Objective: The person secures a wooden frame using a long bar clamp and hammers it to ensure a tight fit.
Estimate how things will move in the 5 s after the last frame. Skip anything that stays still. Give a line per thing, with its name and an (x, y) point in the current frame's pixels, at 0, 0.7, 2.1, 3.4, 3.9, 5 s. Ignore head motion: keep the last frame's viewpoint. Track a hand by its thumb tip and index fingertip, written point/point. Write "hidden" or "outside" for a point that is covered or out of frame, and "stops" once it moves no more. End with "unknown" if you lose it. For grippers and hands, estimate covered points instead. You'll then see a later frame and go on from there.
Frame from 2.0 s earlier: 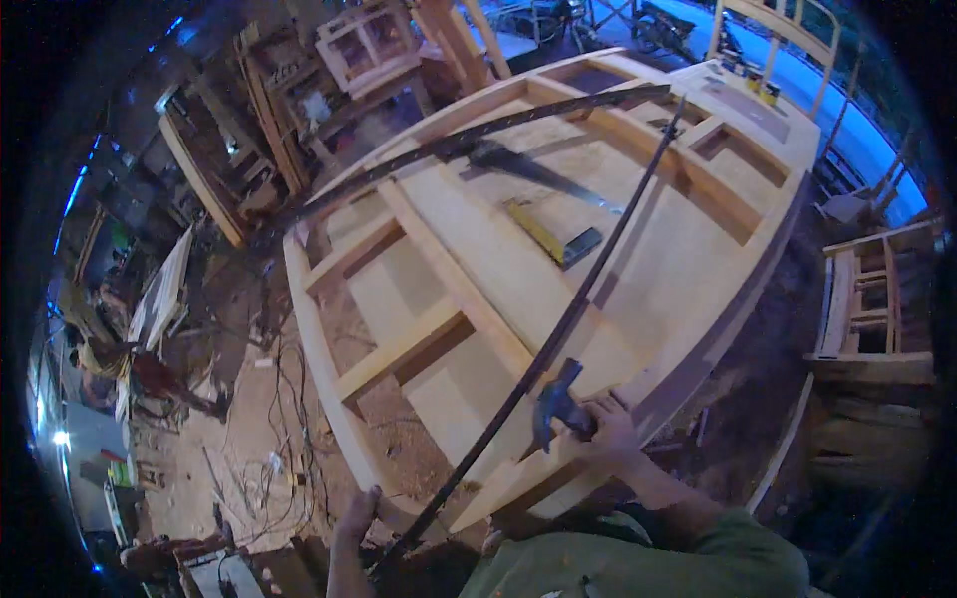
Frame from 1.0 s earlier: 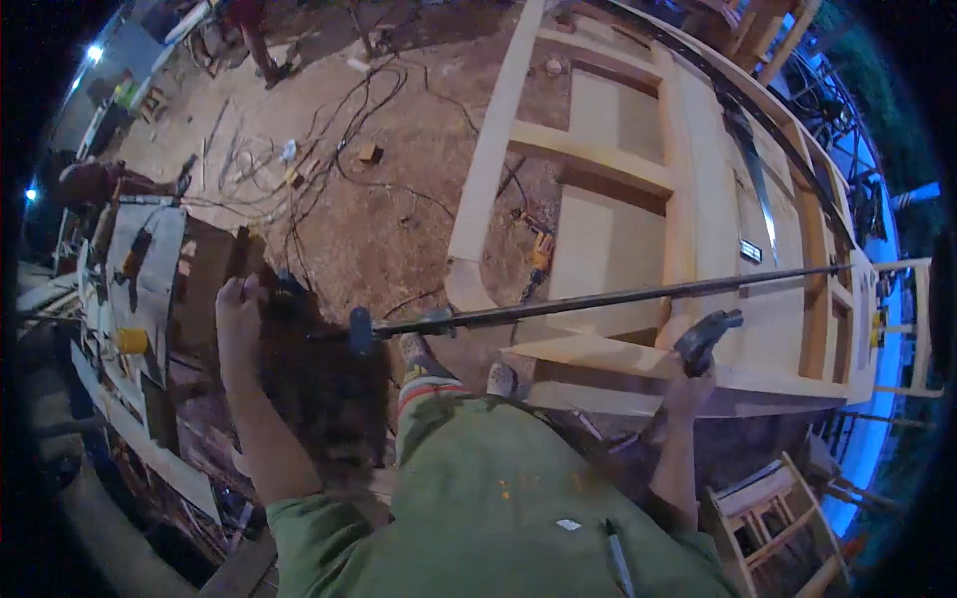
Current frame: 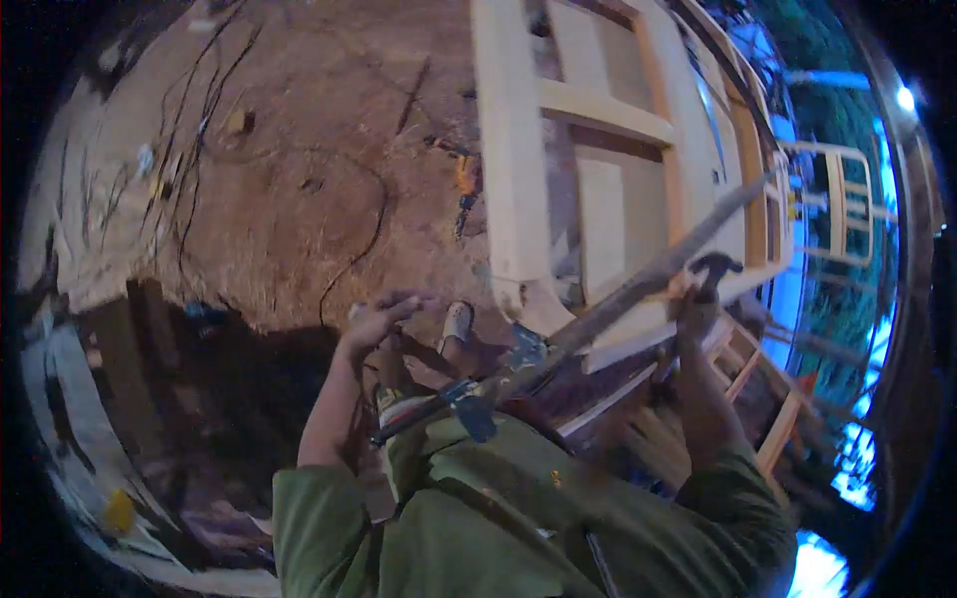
claw hammer: (706, 290) (694, 267) (692, 267) (686, 275) stops
left hand: (418, 304)/(424, 300) (568, 324)/(562, 285) (521, 352)/(535, 329) (551, 346)/(550, 348) (572, 335)/(538, 314) (570, 345)/(573, 308)
right hand: (690, 286)/(704, 280) (679, 279)/(689, 278) (683, 272)/(685, 272) (679, 281)/(691, 268) stops

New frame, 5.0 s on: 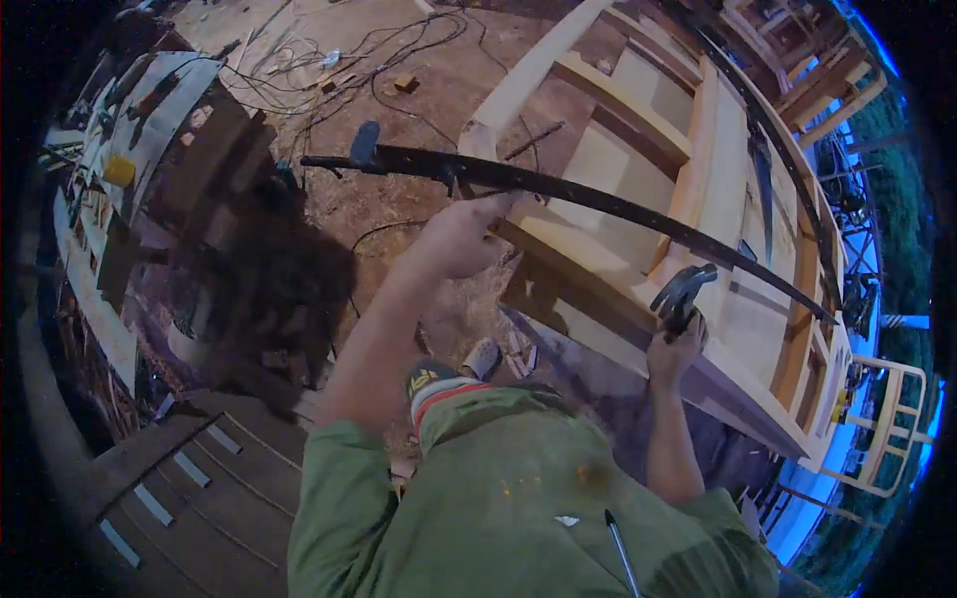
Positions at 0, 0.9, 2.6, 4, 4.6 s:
claw hammer: (679, 311) (682, 312) (684, 309) (508, 203) (496, 175)
left hand: (497, 238)/(518, 202) (476, 276)/(485, 241) (595, 273)/(577, 247) (396, 332)/(403, 332) (375, 389)/(381, 385)
right hand: (672, 314)/(688, 309) (666, 321)/(687, 310) (673, 308)/(689, 304) (479, 232)/(454, 217) (468, 232)/(462, 226)

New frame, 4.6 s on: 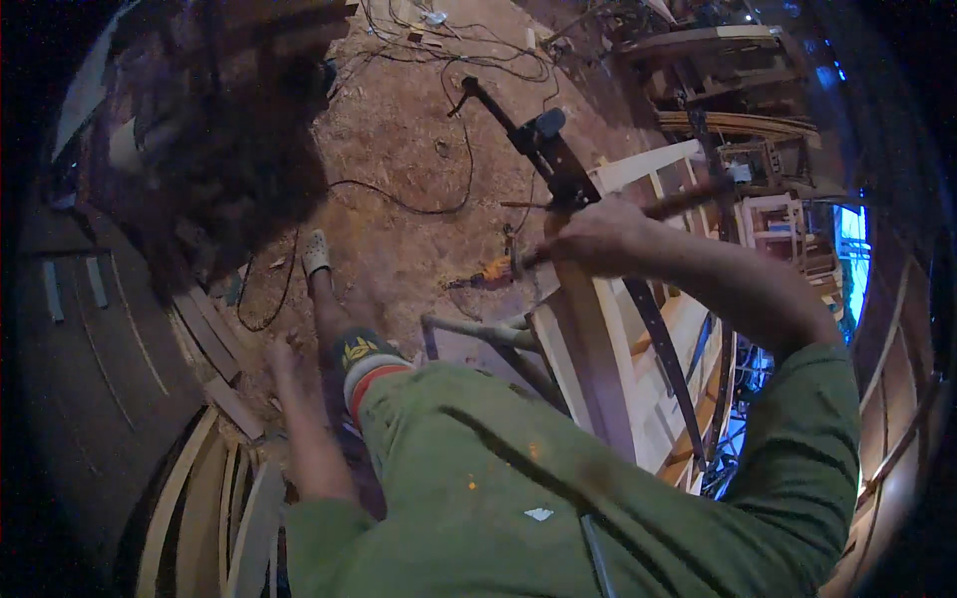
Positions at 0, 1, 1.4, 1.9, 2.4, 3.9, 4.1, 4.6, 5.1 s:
claw hammer: (621, 221) (623, 311) (602, 321) (592, 330) (588, 367) (331, 115) (365, 100) (440, 76) (496, 64)
left hand: (283, 332)/(290, 331) (289, 237)/(286, 240) (411, 80)/(403, 90) (461, 122)/(445, 140) (416, 29)/(411, 35) (638, 260)/(649, 270) (632, 294)/(643, 301) (657, 280)/(654, 289) (678, 294)/(670, 306)
right hand: (567, 244)/(557, 236) (618, 322)/(629, 323) (591, 333)/(604, 334) (596, 345)/(611, 346) (578, 364)/(593, 377) (335, 91)/(338, 98) (365, 55)/(368, 60) (460, 46)/(463, 47) (484, 75)/(484, 79)

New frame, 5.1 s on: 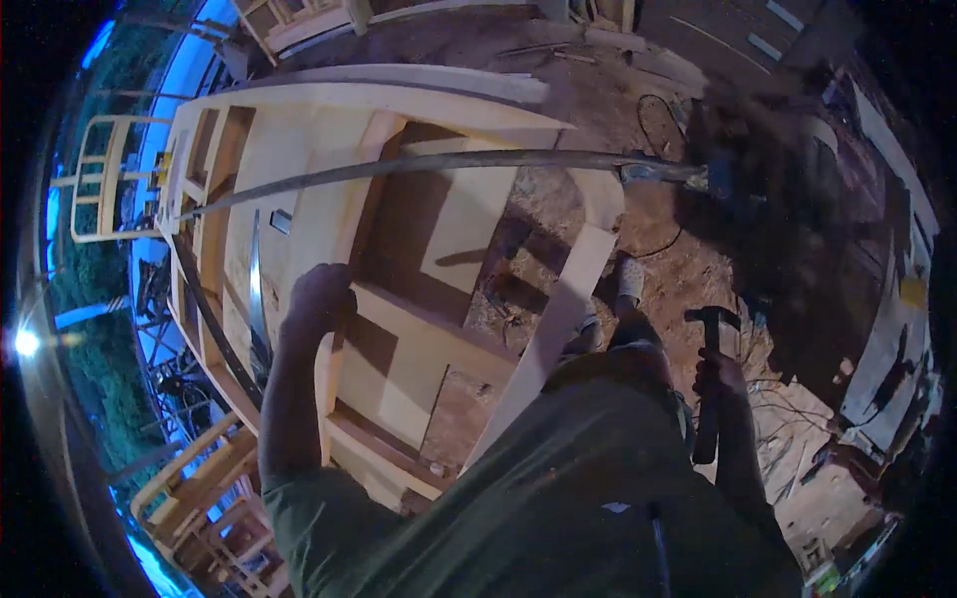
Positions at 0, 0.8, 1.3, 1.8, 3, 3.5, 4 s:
claw hammer: (709, 374) (697, 364) (639, 275) (761, 332) (819, 336) (856, 78) (655, 2)
long metal bar clamp: (419, 163) (419, 163) (419, 163) (419, 163) (419, 163) (394, 165) (432, 162)
left hand: (343, 299)/(344, 281) (356, 301)/(353, 289) (585, 116)/(572, 107) (601, 122)/(596, 111) (577, 144)/(558, 145) (723, 215)/(695, 214) (738, 175)/(722, 178)
right hand: (708, 350)/(702, 352) (698, 340)/(691, 346) (641, 271)/(630, 266) (769, 307)/(760, 311) (832, 342)/(823, 322) (855, 132)/(849, 134) (661, 20)/(667, 25)

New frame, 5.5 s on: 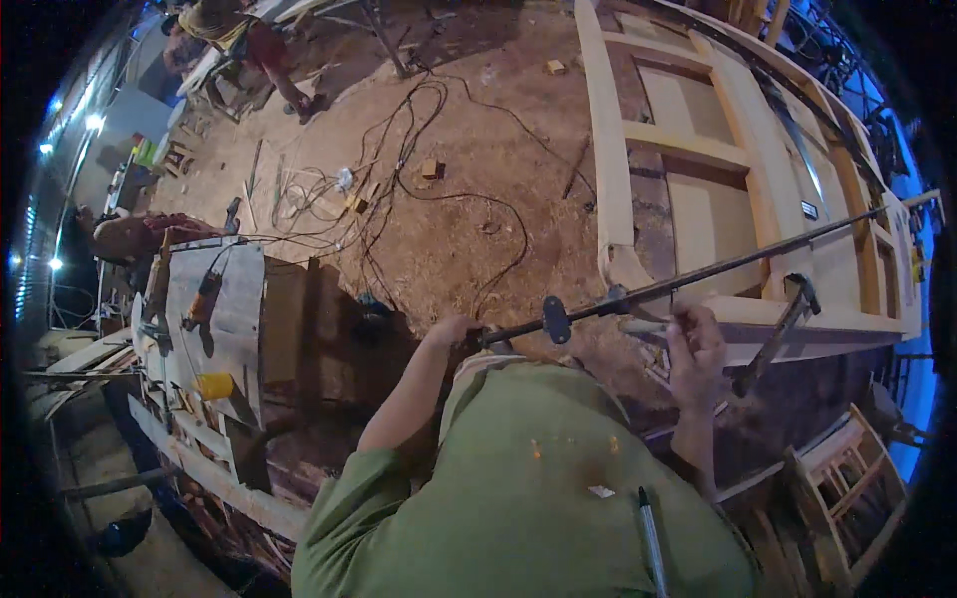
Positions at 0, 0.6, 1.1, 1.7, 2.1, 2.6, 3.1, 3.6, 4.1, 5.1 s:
long metal bar clamp: (733, 262) (729, 260) (752, 257) (761, 251) (761, 250) (754, 255) (775, 251) (747, 260) (754, 257) (731, 244)
left hand: (474, 334)/(476, 338) (493, 332)/(503, 330) (498, 321)/(504, 323) (499, 306)/(510, 304) (502, 309)/(507, 309) (509, 306)/(511, 307) (512, 312)/(511, 313) (515, 322)/(515, 324) (505, 319)/(503, 327) (462, 303)/(452, 301)
right hand: (671, 325)/(674, 309) (481, 361)/(472, 335) (488, 350)/(483, 326) (551, 283)/(556, 260) (607, 254)/(614, 238) (641, 237)/(649, 228) (645, 238)/(655, 233) (648, 240)/(656, 241) (649, 242)/(663, 233) (624, 235)/(629, 232)

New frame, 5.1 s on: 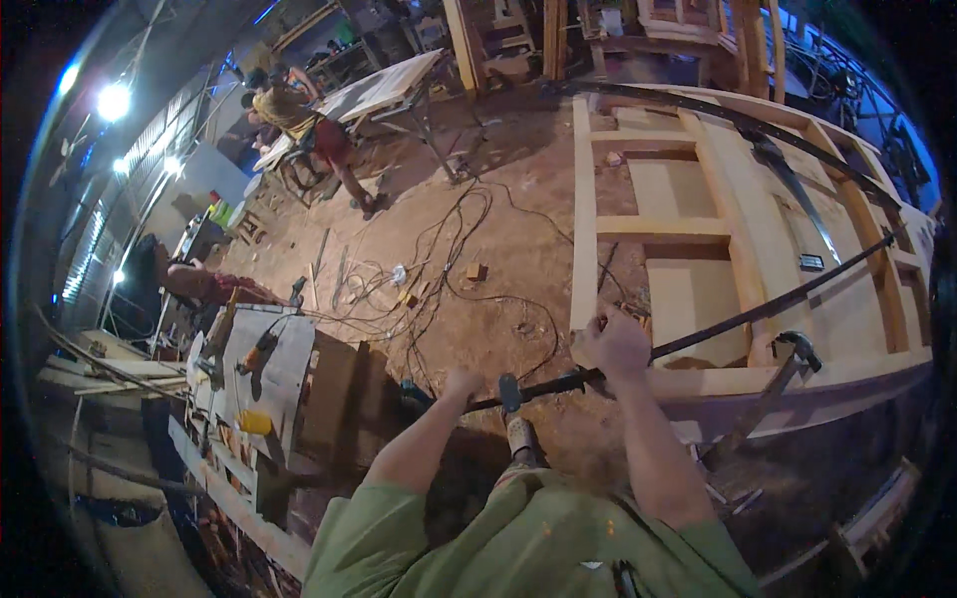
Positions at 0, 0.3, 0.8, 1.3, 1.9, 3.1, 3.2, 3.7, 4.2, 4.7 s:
claw hammer: (767, 392) (767, 392) (767, 392) (767, 392) (767, 392) (782, 395) (792, 435) (615, 472) (667, 478) (686, 465)
long metal bar clamp: (733, 321) (731, 320) (730, 315) (727, 311) (731, 309) (717, 322) (718, 326) (686, 340) (679, 344) (686, 340)
left hand: (479, 387)/(471, 385) (481, 367)/(470, 373) (474, 361)/(469, 362) (466, 362)/(459, 366) (462, 356)/(457, 370) (469, 360)/(471, 364) (471, 361)/(471, 369) (477, 362)/(477, 380) stops
right hand: (598, 322)/(604, 320) (593, 323)/(601, 318) (592, 321)/(595, 313) (657, 295)/(665, 292) (657, 293)/(664, 292) (774, 390)/(774, 391) (775, 430)/(779, 428) (595, 491)/(609, 466) (645, 498)/(663, 475) (654, 479)/(678, 457)

